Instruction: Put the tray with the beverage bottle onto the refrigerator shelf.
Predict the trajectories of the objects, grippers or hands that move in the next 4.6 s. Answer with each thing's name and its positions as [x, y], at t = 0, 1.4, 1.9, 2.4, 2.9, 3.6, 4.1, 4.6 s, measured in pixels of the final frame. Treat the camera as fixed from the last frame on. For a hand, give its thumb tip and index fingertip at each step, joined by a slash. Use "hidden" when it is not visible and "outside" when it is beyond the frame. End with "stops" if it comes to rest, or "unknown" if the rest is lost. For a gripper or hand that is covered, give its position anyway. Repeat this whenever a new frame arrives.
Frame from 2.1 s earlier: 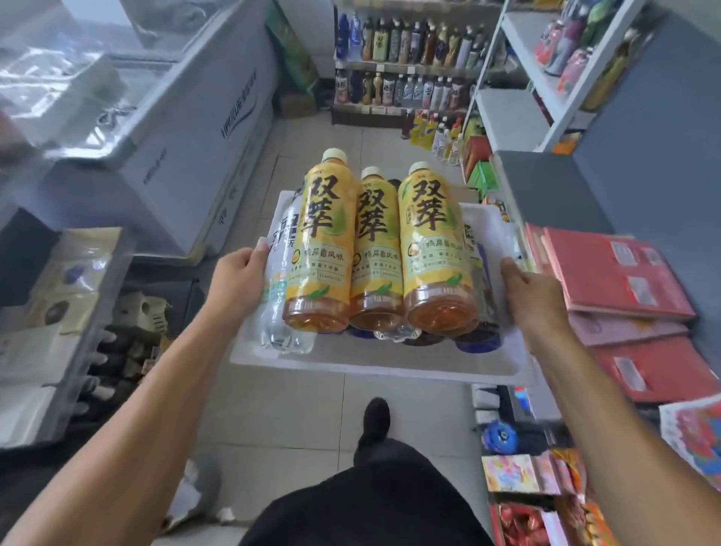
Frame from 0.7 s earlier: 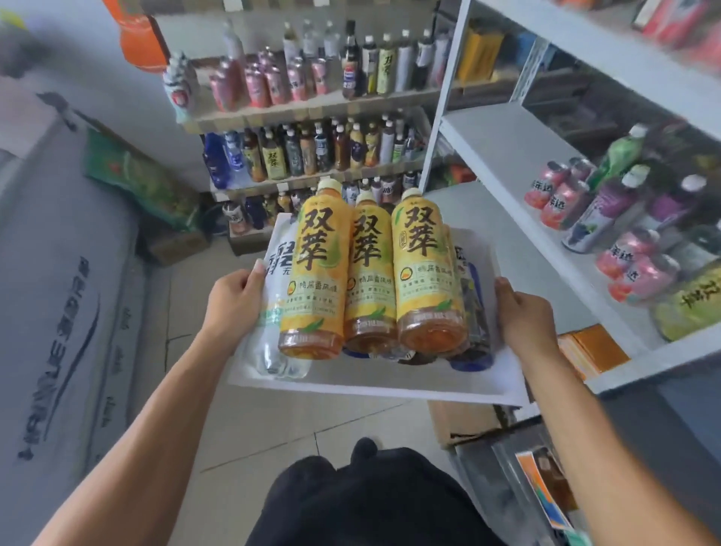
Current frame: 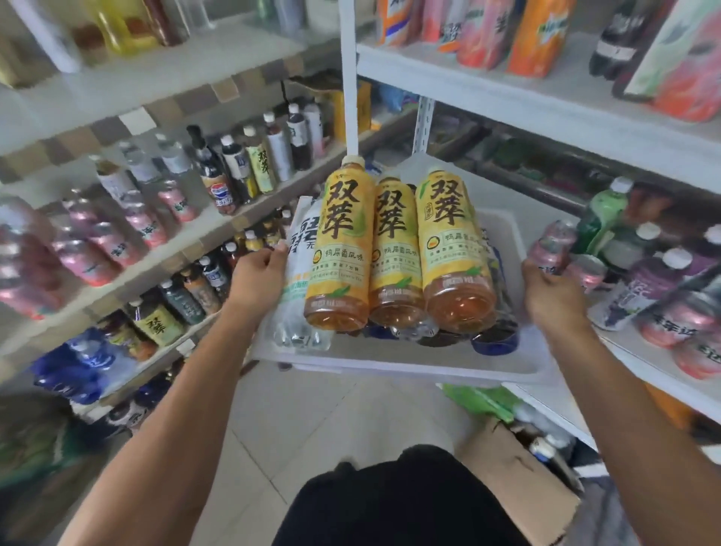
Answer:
white plastic tray of drinks: [400, 290] [421, 214] [420, 212] [420, 214] [417, 205] [423, 193] stops
yellow-label tea bottle: [453, 253] [459, 202] [461, 201] [460, 199] [454, 191] [461, 179] [469, 175] [470, 175]
yellow-label tea bottle: [342, 245] [396, 174] [396, 175] [394, 174] [391, 165] [399, 156] [408, 152] [409, 152]
yellow-label tea bottle: [394, 253] [418, 171] [418, 171] [416, 171] [409, 162] [416, 150] [427, 147] [429, 146]
left hand: [283, 241]/[290, 273] [371, 163]/[370, 177] [371, 157]/[369, 180] [357, 177]/[358, 192] [353, 178]/[353, 192] [360, 172]/[356, 191] [369, 164]/[367, 179] [371, 162]/[371, 181]
right hand: [528, 257]/[518, 279] [503, 218]/[493, 242] [502, 218]/[496, 234] [502, 220]/[505, 243] [487, 242]/[471, 260] [494, 232]/[474, 250] [501, 229]/[488, 250] [499, 225]/[487, 242]

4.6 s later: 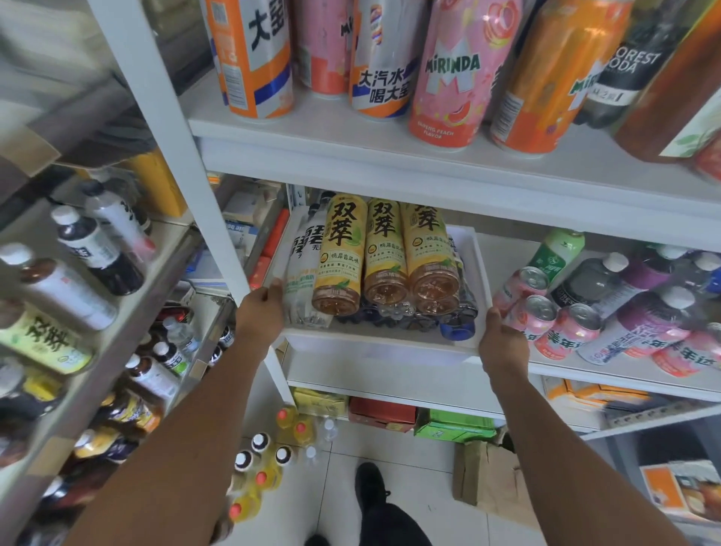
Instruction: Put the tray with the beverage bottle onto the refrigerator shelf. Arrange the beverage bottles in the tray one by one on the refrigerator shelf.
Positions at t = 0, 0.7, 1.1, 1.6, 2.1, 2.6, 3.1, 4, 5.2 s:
yellow-label tea bottle: [429, 256] [426, 252] [429, 252] [430, 252] [426, 246] [436, 252] [424, 341] hidden hidden
left hand: [277, 275]/[283, 295] [277, 279]/[282, 299] [276, 276]/[284, 302] [262, 297]/[257, 309] [302, 355]/[290, 338] [355, 344]/[343, 321] [453, 356]/[437, 372] unknown
right hand: [491, 310]/[485, 335] [499, 325]/[500, 316] [499, 321]/[500, 317] [501, 343]/[499, 357] [425, 250]/[456, 235] [448, 280]/[460, 269] [452, 443]/[481, 379] unknown

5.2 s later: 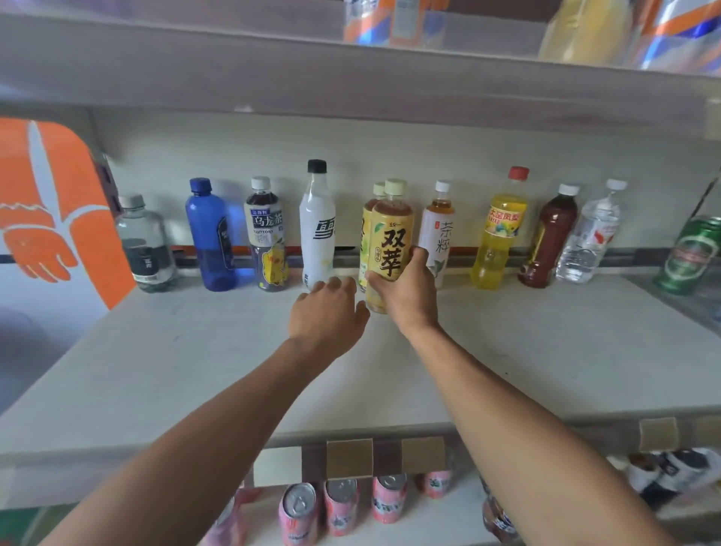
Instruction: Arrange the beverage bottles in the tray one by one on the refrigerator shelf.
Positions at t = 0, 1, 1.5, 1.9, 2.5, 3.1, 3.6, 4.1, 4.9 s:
left hand: [363, 297]/[349, 287] [358, 295]/[342, 290] [366, 292]/[352, 283] [468, 320]/[454, 308] outside outside outside outside outside
right hand: [366, 272]/[402, 256] [358, 277]/[394, 264] [358, 285]/[398, 263] [483, 328]/[500, 307] outside outside outside unknown

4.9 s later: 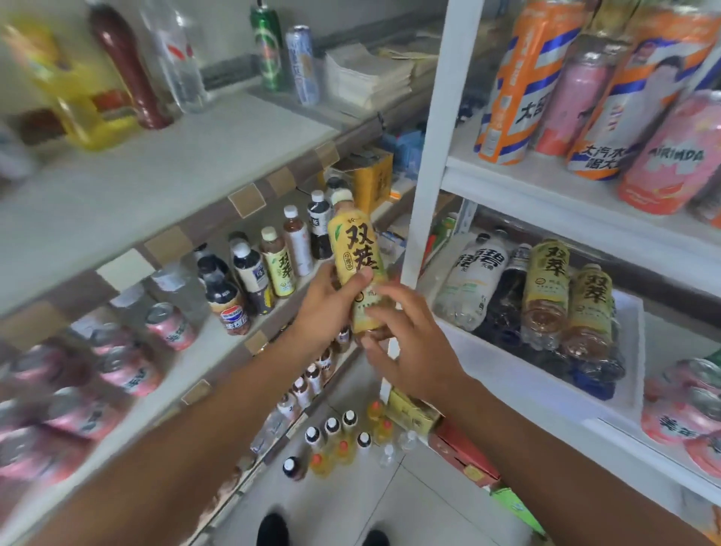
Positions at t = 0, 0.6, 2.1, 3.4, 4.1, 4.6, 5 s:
yellow-label tea bottle: [358, 265] [85, 216] outside outside stops
left hand: [372, 268]/[359, 267] [107, 243]/[65, 214] outside [133, 207]/[123, 193] [492, 268]/[485, 254] [520, 287]/[509, 279] [513, 292]/[505, 291]
right hand: [366, 330]/[367, 311] [76, 282]/[104, 231] outside [150, 211]/[164, 182] [507, 292]/[527, 269] [520, 296]/[554, 274] [530, 325]/[558, 301]

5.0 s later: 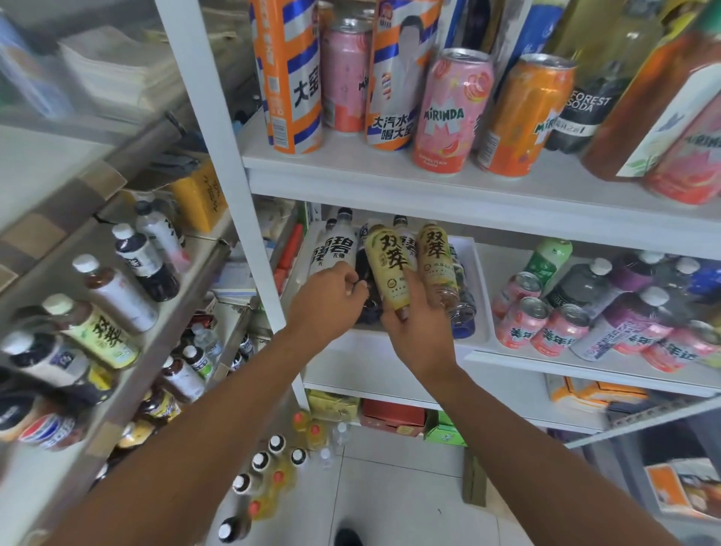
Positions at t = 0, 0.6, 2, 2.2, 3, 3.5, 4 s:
yellow-label tea bottle: [390, 268] [271, 296] hidden hidden hidden hidden hidden
left hand: [362, 279]/[356, 279] [288, 301]/[263, 286] unknown
right hand: [387, 305]/[404, 272] [292, 355]/[302, 293] unknown

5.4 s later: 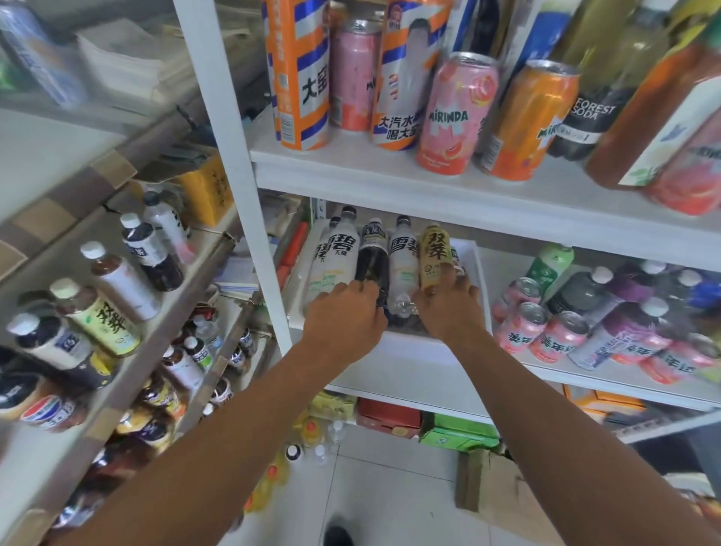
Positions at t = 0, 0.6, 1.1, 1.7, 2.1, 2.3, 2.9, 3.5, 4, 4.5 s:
yellow-label tea bottle: [437, 261] [446, 278] [357, 289] outside hidden hidden hidden hidden hidden hidden
left hand: [379, 301]/[369, 288] [411, 307]/[403, 303] [369, 293]/[364, 287] outside/[2, 326] outside unknown
right hand: [415, 288]/[447, 268] [433, 308]/[466, 278] [365, 349]/[388, 302] [16, 396]/[20, 308] outside unknown

